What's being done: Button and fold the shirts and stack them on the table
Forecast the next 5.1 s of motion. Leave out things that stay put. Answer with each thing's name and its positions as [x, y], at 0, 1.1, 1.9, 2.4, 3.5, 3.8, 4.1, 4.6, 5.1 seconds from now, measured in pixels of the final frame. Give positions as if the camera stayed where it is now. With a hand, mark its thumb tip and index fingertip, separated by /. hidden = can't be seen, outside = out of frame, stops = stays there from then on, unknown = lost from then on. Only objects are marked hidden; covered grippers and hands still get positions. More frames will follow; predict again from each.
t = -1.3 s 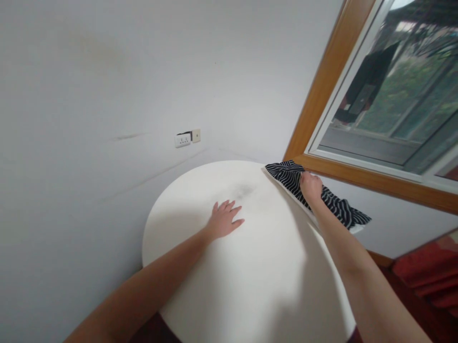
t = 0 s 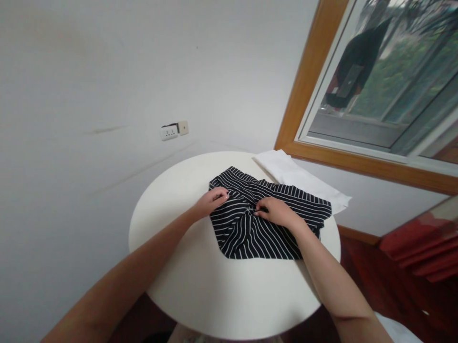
black shirt with white stripes: [261, 221] [251, 223] [233, 245] [234, 243] [235, 249] stops
left hand: [228, 197]/[227, 202] [236, 205]/[236, 205] [230, 178]/[238, 171] [230, 188]/[235, 180] [236, 191]/[239, 187] [235, 192]/[240, 189] stops
right hand: [256, 213]/[257, 211] [268, 220]/[261, 208] [246, 175]/[243, 173] [238, 184]/[238, 180] [242, 185]/[240, 190] stops

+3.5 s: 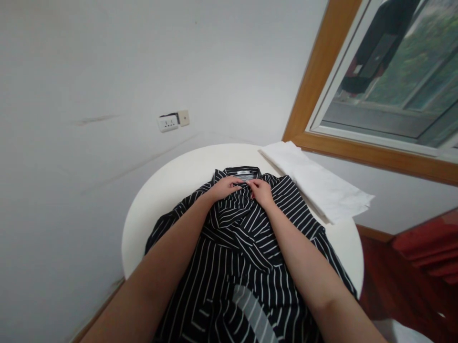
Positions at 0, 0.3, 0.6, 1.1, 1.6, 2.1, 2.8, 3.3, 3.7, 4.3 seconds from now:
left hand: [241, 187]/[244, 182] [239, 188]/[245, 184] [239, 188]/[244, 184] [239, 188]/[243, 184] [242, 187]/[242, 187] [237, 180]/[239, 181] [245, 187]/[250, 186] [243, 191]/[248, 189] [246, 190]/[248, 188] [247, 190]/[245, 192]
right hand: [247, 180]/[245, 186] [248, 180]/[247, 187] [248, 179]/[247, 186] [248, 180]/[247, 186] [246, 180]/[246, 186] [246, 179]/[247, 187] [267, 169]/[265, 174] stops

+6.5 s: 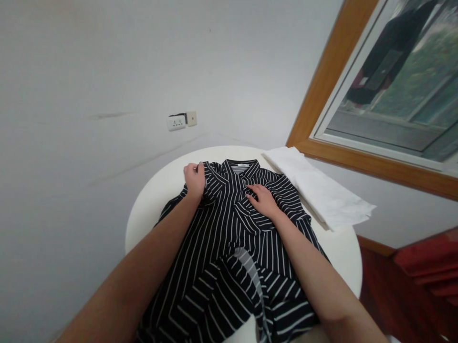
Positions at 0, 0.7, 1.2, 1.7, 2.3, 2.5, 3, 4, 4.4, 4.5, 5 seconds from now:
black shirt with white stripes: [236, 236] [237, 238] [236, 237] [236, 238] [237, 237] [237, 237] [237, 236] [234, 221] [234, 225] [232, 227] [231, 231]
left hand: [199, 164]/[198, 171] [239, 191]/[244, 187] [240, 192]/[246, 190] [242, 191]/[247, 188] [245, 192]/[245, 192] [245, 190]/[244, 193] [244, 191]/[243, 193] [235, 176]/[233, 179] [239, 189]/[244, 186] [236, 193]/[242, 190] [236, 203]/[237, 200]
right hand: [248, 195]/[245, 186] [251, 191]/[246, 191] [252, 188]/[249, 188] [252, 188]/[249, 188] [251, 190]/[247, 189] [249, 192]/[245, 191] [249, 192]/[246, 192] [263, 181]/[260, 181] [261, 180]/[258, 181] [260, 179]/[257, 180] [270, 173]/[268, 169]

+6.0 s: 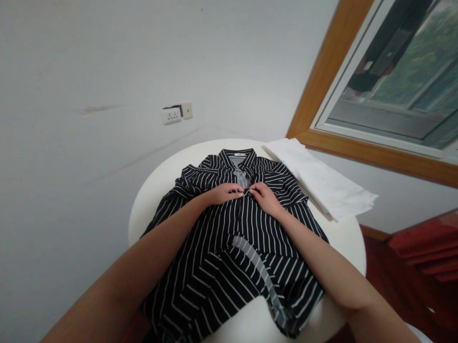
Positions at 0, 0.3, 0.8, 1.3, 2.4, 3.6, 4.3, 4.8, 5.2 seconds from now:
black shirt with white stripes: [236, 227] [235, 225] [236, 209] [236, 199] [235, 201] [235, 205] [241, 205] [235, 211] [235, 216]
left hand: [242, 196]/[245, 194] [244, 193]/[246, 190] [240, 171]/[241, 171] [235, 164]/[233, 168] unknown
right hand: [251, 190]/[248, 193] [251, 187]/[249, 190] [256, 172]/[255, 176] [265, 164]/[263, 167] [264, 164]/[264, 167] [272, 163]/[272, 165] [265, 166]/[265, 168] [250, 170]/[248, 169] [246, 208]/[243, 193]

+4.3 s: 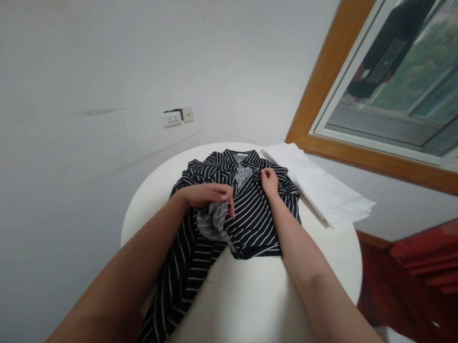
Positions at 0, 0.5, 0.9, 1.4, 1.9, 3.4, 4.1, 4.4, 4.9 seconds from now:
black shirt with white stripes: [236, 210] [231, 216] [230, 220] [231, 221] [231, 219] [230, 217] [230, 217] stops
left hand: [230, 198]/[226, 203] [232, 184]/[233, 182] [233, 189]/[236, 189] [240, 199]/[245, 195] [247, 200]/[252, 201] [248, 211]/[254, 208] [249, 202]/[248, 198] [245, 204]/[247, 197] [248, 199]/[246, 195]
right hand: [263, 170]/[262, 172] [247, 174]/[245, 173] [241, 212]/[239, 197] [249, 203]/[248, 204] [255, 192]/[255, 198] [272, 182]/[270, 181] stops

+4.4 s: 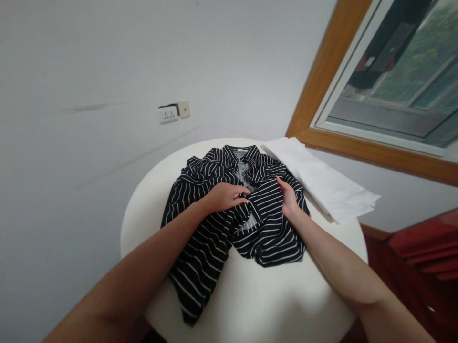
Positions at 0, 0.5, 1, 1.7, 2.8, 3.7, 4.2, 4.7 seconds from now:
left hand: [248, 202]/[249, 194] [250, 197]/[248, 193] [249, 193]/[252, 191] [248, 195]/[246, 193] [246, 194]/[248, 192] [249, 190]/[247, 193] [246, 183]/[248, 187] [193, 153]/[193, 155]
right hand: [276, 179]/[275, 181] [274, 179]/[272, 180] [262, 187]/[259, 183] [254, 193]/[253, 205] [250, 199]/[251, 206] [253, 196]/[249, 201] [251, 198]/[244, 195] [267, 184]/[260, 176]

